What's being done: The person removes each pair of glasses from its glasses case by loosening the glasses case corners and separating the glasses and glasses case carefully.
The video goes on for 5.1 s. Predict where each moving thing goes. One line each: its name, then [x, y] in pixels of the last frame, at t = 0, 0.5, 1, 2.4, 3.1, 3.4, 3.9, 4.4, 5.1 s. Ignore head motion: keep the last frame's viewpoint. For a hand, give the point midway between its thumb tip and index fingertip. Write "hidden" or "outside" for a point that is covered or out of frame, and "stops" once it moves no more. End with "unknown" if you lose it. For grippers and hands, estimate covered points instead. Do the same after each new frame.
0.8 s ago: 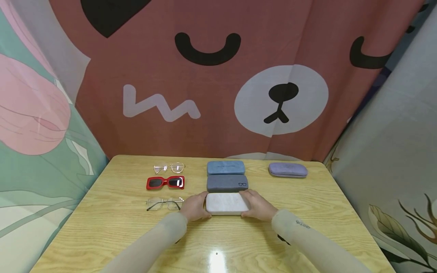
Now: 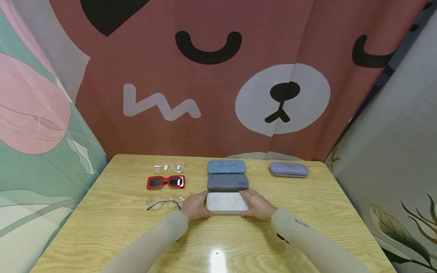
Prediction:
left hand: [212, 205] [212, 205] [211, 205] [252, 186] [271, 177] [274, 175] [273, 173] [275, 172] [279, 169]
right hand: [242, 203] [242, 203] [244, 202] [284, 187] [295, 176] [298, 172] stops

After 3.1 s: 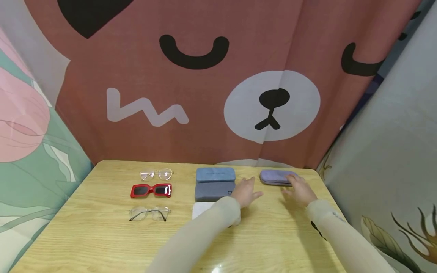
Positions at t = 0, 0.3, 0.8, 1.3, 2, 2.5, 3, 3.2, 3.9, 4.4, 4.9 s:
purple glasses case: [279, 177] [279, 177] [279, 177] [278, 177] [278, 178] [278, 184] [278, 188] [276, 192] [269, 205] [265, 214] [260, 223]
left hand: [260, 186] [264, 183] [263, 181] [265, 180] [269, 177] [268, 183] [268, 189] [266, 192] [256, 206] [251, 213] [244, 223]
right hand: [286, 184] [289, 180] [291, 179] [291, 179] [291, 180] [289, 183] [290, 189] [290, 193] [284, 208] [279, 215] [274, 223]

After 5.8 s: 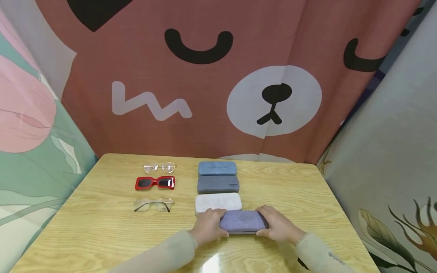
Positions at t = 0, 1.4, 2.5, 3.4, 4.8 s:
purple glasses case: [242, 221] [227, 229] [220, 230] [220, 230] [221, 236]
left hand: [228, 224] [213, 231] [206, 233] [205, 233] [204, 242]
right hand: [256, 222] [243, 228] [235, 229] [235, 230] [235, 235]

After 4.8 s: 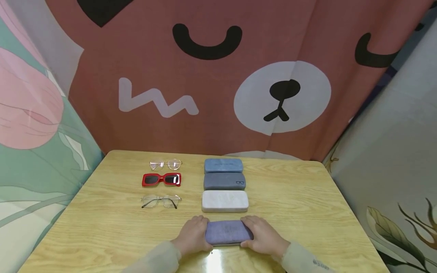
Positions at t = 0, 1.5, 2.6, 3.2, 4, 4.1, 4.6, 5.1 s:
left hand: [212, 239] [211, 242] [215, 240] [209, 242] [226, 233] [229, 233] stops
right hand: [242, 232] [241, 231] [239, 221] [243, 213] [245, 214] stops

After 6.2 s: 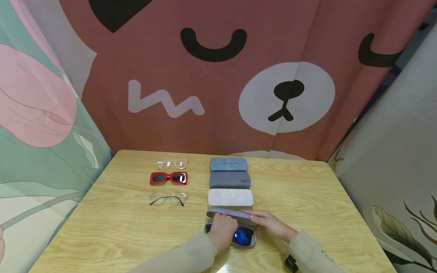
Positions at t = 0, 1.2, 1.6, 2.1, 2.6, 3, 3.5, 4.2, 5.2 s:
black sunglasses with blue lenses: [229, 234] [195, 228] [185, 224] [178, 224] [175, 224] [171, 224] [167, 223] [163, 221] [163, 220]
left hand: [232, 231] [193, 226] [184, 222] [178, 222] [176, 223] [172, 222] [166, 221] stops

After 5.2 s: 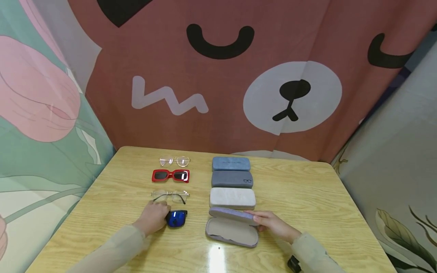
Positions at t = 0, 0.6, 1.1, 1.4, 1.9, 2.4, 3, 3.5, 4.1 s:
left hand: [166, 217] [166, 218] [166, 220] [166, 221] [165, 222] [167, 219] [180, 219] [187, 217] [206, 213]

